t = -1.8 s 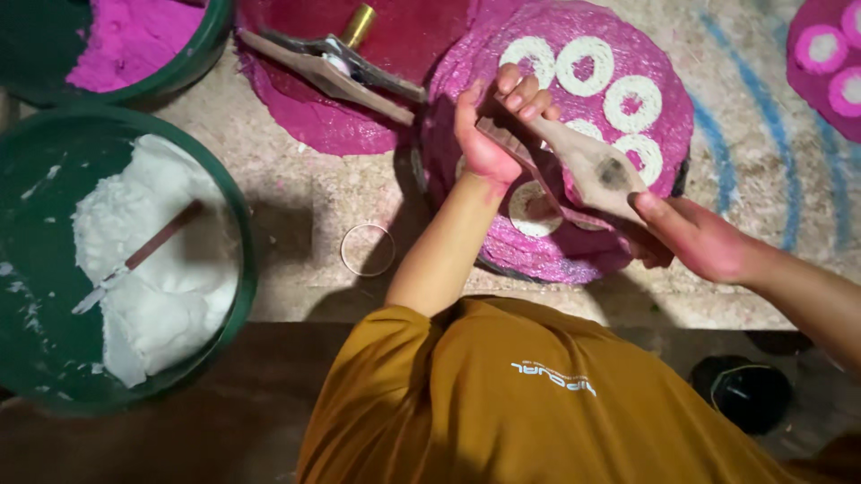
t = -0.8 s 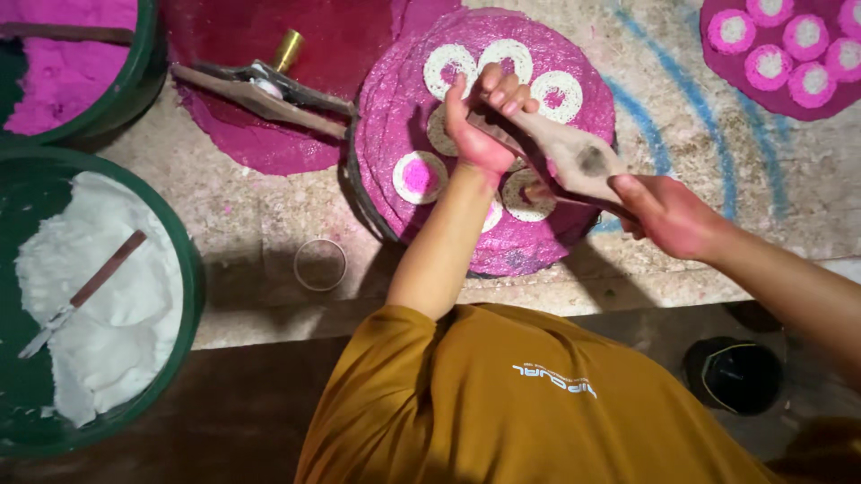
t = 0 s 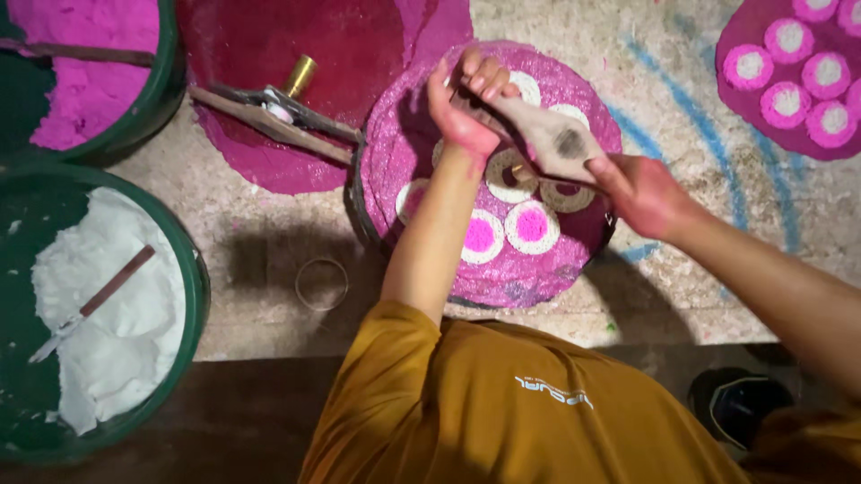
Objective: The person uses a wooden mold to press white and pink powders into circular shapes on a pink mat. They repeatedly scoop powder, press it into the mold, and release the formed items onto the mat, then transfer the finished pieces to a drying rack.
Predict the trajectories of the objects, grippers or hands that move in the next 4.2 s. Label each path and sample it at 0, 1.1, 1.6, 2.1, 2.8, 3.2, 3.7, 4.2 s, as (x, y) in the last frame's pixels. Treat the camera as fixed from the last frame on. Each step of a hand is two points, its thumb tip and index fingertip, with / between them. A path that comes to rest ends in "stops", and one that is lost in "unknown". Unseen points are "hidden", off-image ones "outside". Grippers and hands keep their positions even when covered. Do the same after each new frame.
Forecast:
wooden press mold with pink dough: (554, 145) (474, 136) (478, 88) (460, 81) outside outside outside outside
wood-handled spatula coated in pink dough: (81, 52) (81, 52) (81, 52) (81, 52) (81, 52) (81, 52) (81, 52) (11, 64)
left hand: (442, 54)/(468, 71) (350, 64)/(378, 85) (345, 4)/(369, 23) (334, 7)/(363, 26) outside/(409, 431) outside/(198, 469) outside/(11, 310) outside
right hand: (595, 160)/(598, 181) (508, 150)/(523, 171) (519, 102)/(533, 124) (494, 95)/(510, 102) outside/(390, 400) outside outside (81, 58)/(54, 48)

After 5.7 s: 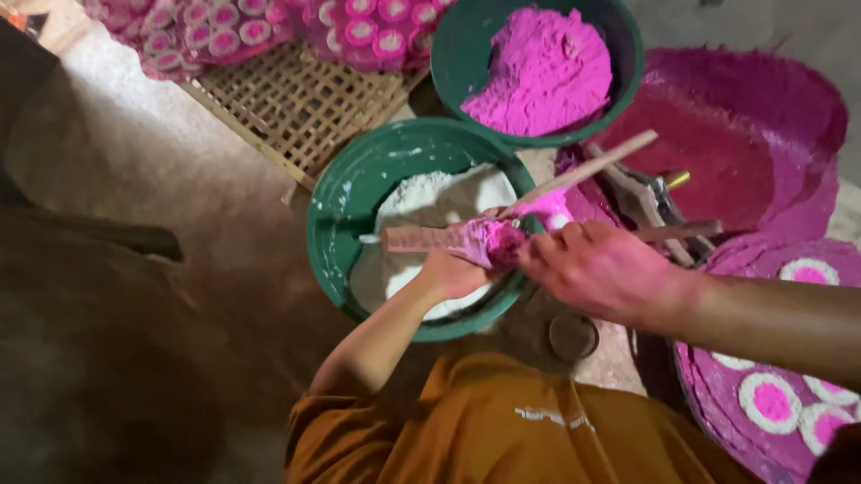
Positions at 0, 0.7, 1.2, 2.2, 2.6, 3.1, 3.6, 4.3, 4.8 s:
wooden press mold with pink dough: (504, 235) (428, 193) (431, 181) (649, 299) outside outside outside outside outside
wood-handled spatula coated in pink dough: (632, 237) (611, 232) (530, 213) (572, 111) stops
left hand: (513, 251)/(512, 224) (458, 214)/(448, 182) (452, 192)/(432, 154) (616, 341)/(643, 303) outside outside outside outside outside
right hand: (580, 259)/(543, 232) (614, 264)/(571, 226) (543, 252)/(523, 218) (835, 227)/(734, 186) outside outside outside outside outside

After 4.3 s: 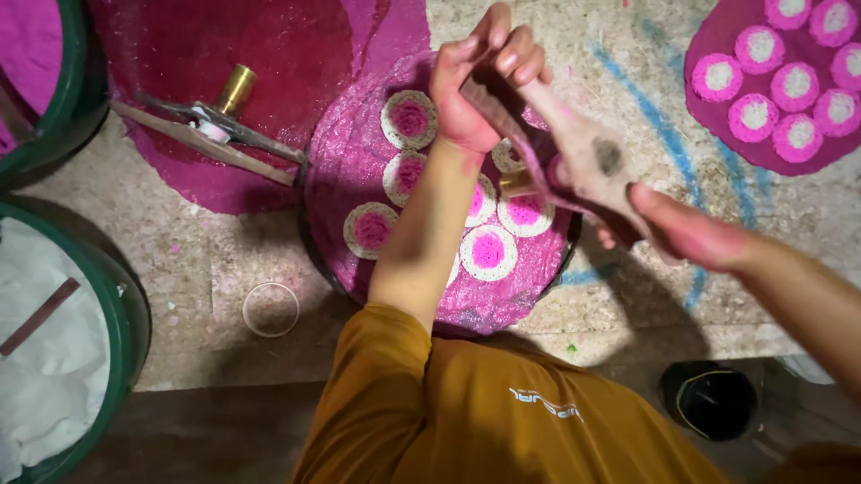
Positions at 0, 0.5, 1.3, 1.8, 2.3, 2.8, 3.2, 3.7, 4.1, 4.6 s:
wooden press mold with pink dough: (581, 164) (566, 137) (501, 99) (529, 51) (576, 41) (580, 61) stops
round pink mat with white-rimmed dough discs: (441, 195) (441, 195) (441, 195) (441, 195) (441, 195) (461, 203) (485, 228) (772, 242) outside outside
left hand: (466, 46)/(487, 55) (465, 34)/(476, 35) outside/(387, 11) (277, 23)/outside (301, 303)/(304, 289) (355, 200)/(339, 180) (379, 207)/(370, 200) (671, 156)/(664, 146) (813, 125)/(810, 112) (702, 260)/(720, 241)
right hand: (635, 185)/(597, 229) (612, 151)/(613, 192) (536, 116)/(540, 133) (565, 102)/(547, 120) (586, 91)/(622, 78) (571, 142)/(577, 127) (614, 167)/(620, 161) outside outside (850, 240)/(831, 236)

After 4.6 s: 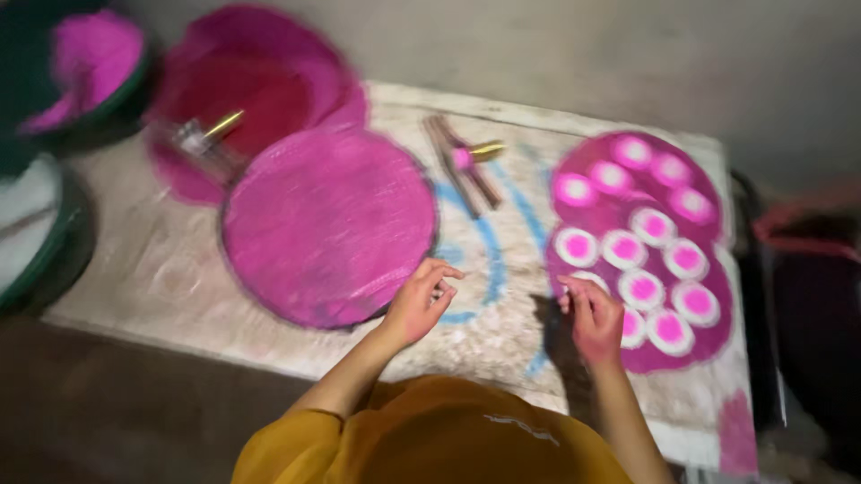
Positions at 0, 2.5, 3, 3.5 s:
left hand: (451, 291)/(461, 276) outside outside outside

